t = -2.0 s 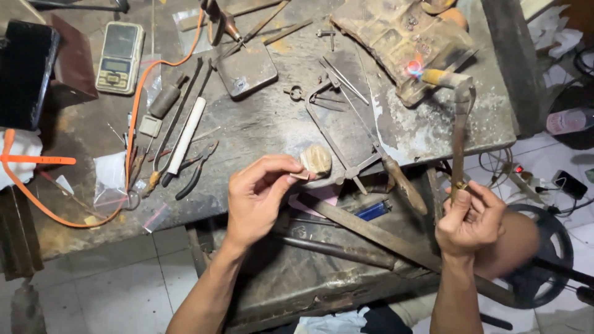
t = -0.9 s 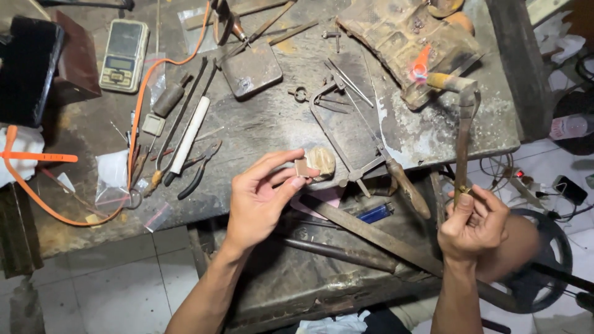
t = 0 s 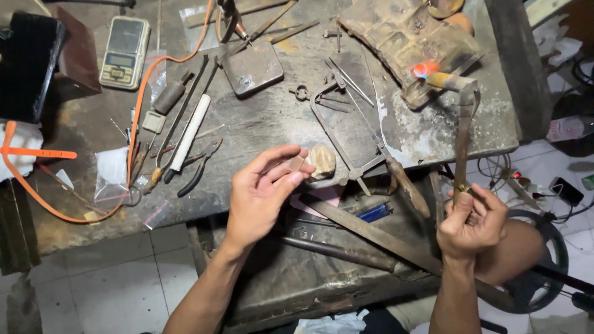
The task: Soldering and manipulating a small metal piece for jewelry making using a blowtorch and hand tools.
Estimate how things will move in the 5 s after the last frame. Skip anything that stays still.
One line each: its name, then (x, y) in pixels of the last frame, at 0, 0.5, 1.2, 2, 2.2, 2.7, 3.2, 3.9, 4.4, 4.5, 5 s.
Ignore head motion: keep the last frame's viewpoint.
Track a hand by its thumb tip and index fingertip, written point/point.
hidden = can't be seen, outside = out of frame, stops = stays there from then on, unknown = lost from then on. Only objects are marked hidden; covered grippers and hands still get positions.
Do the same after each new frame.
small flat metal plate: (298, 164) (305, 170) (302, 187) (300, 191) (306, 182) (306, 181) (307, 180) (306, 187) (300, 168) (299, 166) (284, 158)
left hand: (301, 176)/(298, 150) (301, 175)/(307, 161) (298, 180)/(310, 171) (297, 178)/(307, 176) (301, 179)/(307, 169) (299, 176)/(311, 172) (299, 177)/(309, 170) (302, 178)/(302, 178) (291, 164)/(297, 164) (289, 161)/(296, 164) (289, 163)/(286, 145)

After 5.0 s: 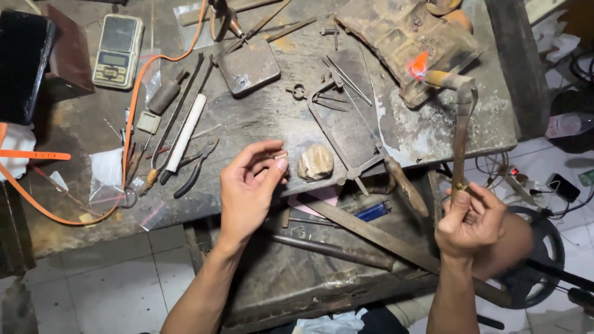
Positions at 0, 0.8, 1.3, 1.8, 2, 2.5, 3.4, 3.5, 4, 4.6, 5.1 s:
gas blowtorch: (459, 139) (462, 136) (465, 127) (466, 129) (465, 130) (467, 130) (506, 138) (552, 136) outside (486, 116) (480, 113)
small flat metal plate: (280, 158) (280, 153) (277, 152) (278, 157) (279, 162) (284, 192) (326, 154) (359, 126) (398, 86) (434, 49) (434, 49)
left hand: (286, 162)/(282, 144) (278, 157)/(280, 143) (274, 157)/(277, 141) (271, 157)/(274, 142) (269, 161)/(275, 142) (280, 168)/(281, 153) (322, 158)/(324, 148) (354, 133)/(361, 124) (470, 23)/(462, 9) (391, 176)/(366, 178) (329, 218)/(341, 222)
right hand: (467, 188)/(474, 186) (469, 187)/(477, 183) (473, 179)/(481, 176) (472, 181)/(480, 178) (471, 181)/(479, 178) (473, 183)/(480, 180) (502, 192)/(509, 190) (522, 202)/(531, 199) outside (491, 173)/(494, 168) (480, 171)/(484, 167)

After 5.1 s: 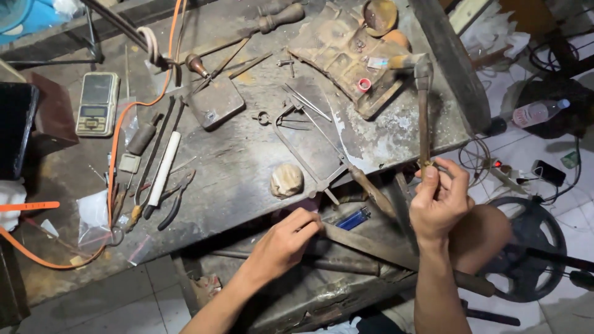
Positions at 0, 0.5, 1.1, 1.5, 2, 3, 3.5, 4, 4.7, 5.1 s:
left hand: (305, 229)/(316, 231) (296, 235)/(322, 229) (301, 233)/(315, 221) (292, 236)/(312, 224) (306, 230)/(310, 218) (296, 229)/(308, 215) (298, 226)/(308, 214) (300, 226)/(306, 216) (315, 236)/(294, 237) (319, 245)/(297, 238)

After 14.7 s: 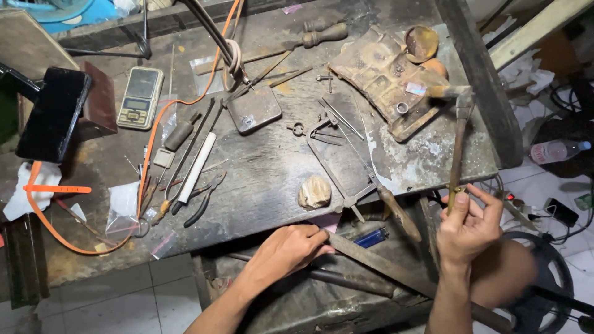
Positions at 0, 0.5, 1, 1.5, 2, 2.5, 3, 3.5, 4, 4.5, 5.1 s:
left hand: (335, 251)/(314, 245) (336, 252)/(313, 247) (335, 251)/(328, 233) (333, 249)/(330, 230) (332, 248)/(331, 229) (332, 247)/(330, 227) (332, 248)/(330, 228) (333, 249)/(330, 227) (333, 249)/(329, 228) (332, 249)/(330, 227) (337, 254)/(330, 236)

